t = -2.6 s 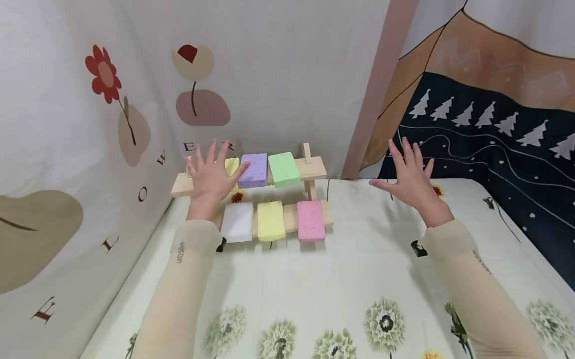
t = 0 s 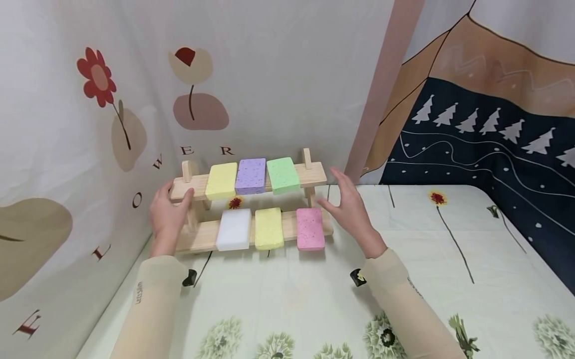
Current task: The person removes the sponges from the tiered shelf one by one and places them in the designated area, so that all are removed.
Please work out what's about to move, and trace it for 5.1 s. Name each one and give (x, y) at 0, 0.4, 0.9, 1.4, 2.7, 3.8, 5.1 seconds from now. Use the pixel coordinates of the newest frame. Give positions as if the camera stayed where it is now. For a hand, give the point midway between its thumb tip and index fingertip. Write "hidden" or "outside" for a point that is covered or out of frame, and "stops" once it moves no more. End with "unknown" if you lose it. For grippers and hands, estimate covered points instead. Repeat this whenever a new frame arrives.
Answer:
green sponge: (283, 175) (283, 175) (283, 175) (283, 175) (283, 174) (296, 171) (321, 170)
right hand: (316, 184) (306, 185) (297, 185) (292, 185) (288, 183) (303, 181) (328, 181)

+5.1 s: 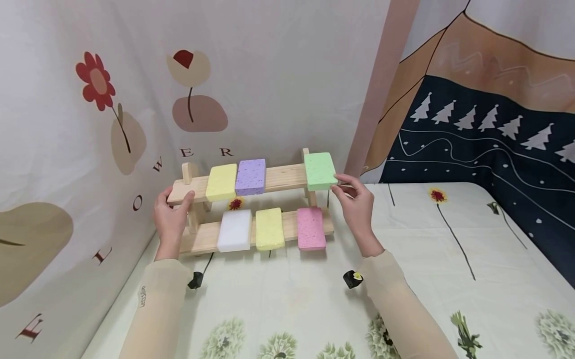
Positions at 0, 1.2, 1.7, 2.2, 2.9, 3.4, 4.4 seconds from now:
green sponge: (320, 170) (342, 175) (346, 179) (347, 192) (348, 201) (349, 204) (349, 206)
right hand: (327, 181) (348, 187) (351, 190) (352, 198) (354, 206) (354, 212) (357, 212)

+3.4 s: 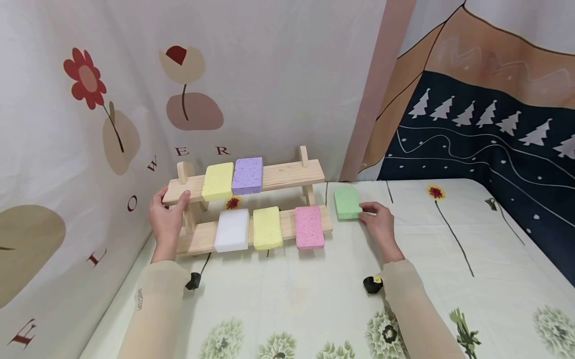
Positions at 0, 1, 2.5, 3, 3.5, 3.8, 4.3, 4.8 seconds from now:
right hand: (353, 210) (356, 210) (340, 193) (325, 188) (304, 184) (288, 183) (266, 187) (254, 183)

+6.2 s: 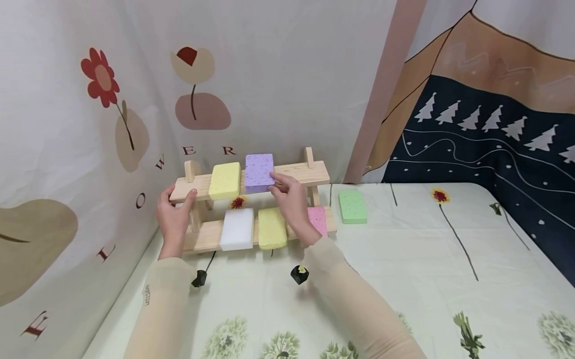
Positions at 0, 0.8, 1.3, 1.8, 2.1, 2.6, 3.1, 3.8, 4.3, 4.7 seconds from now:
purple sponge: (260, 172) (276, 168) (293, 164) (313, 164) (326, 164) (345, 167) (364, 173) (379, 188) (382, 199) (379, 205)
right hand: (262, 180) (279, 177) (296, 175) (317, 173) (328, 173) (348, 177) (366, 184) (383, 197) (386, 205) (385, 209)

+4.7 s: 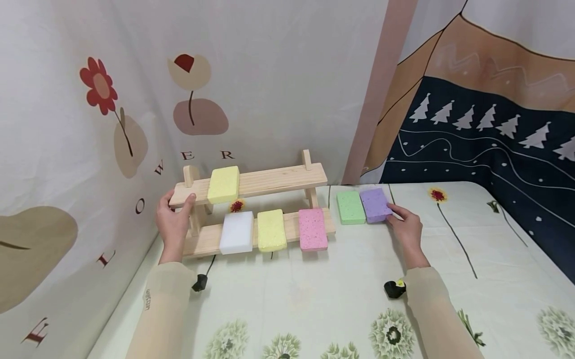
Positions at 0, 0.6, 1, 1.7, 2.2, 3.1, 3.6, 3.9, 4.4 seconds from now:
right hand: (383, 209) (382, 212) (383, 212) (384, 205) (379, 201) (361, 195) (348, 193) (338, 194) (326, 194)

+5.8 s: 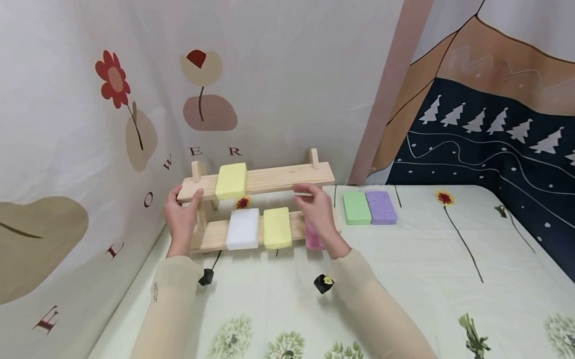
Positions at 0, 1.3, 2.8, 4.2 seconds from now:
yellow sponge: (231, 181) (231, 181) (239, 185) (282, 175)
right hand: (285, 192) (239, 186) (247, 188) (293, 183)

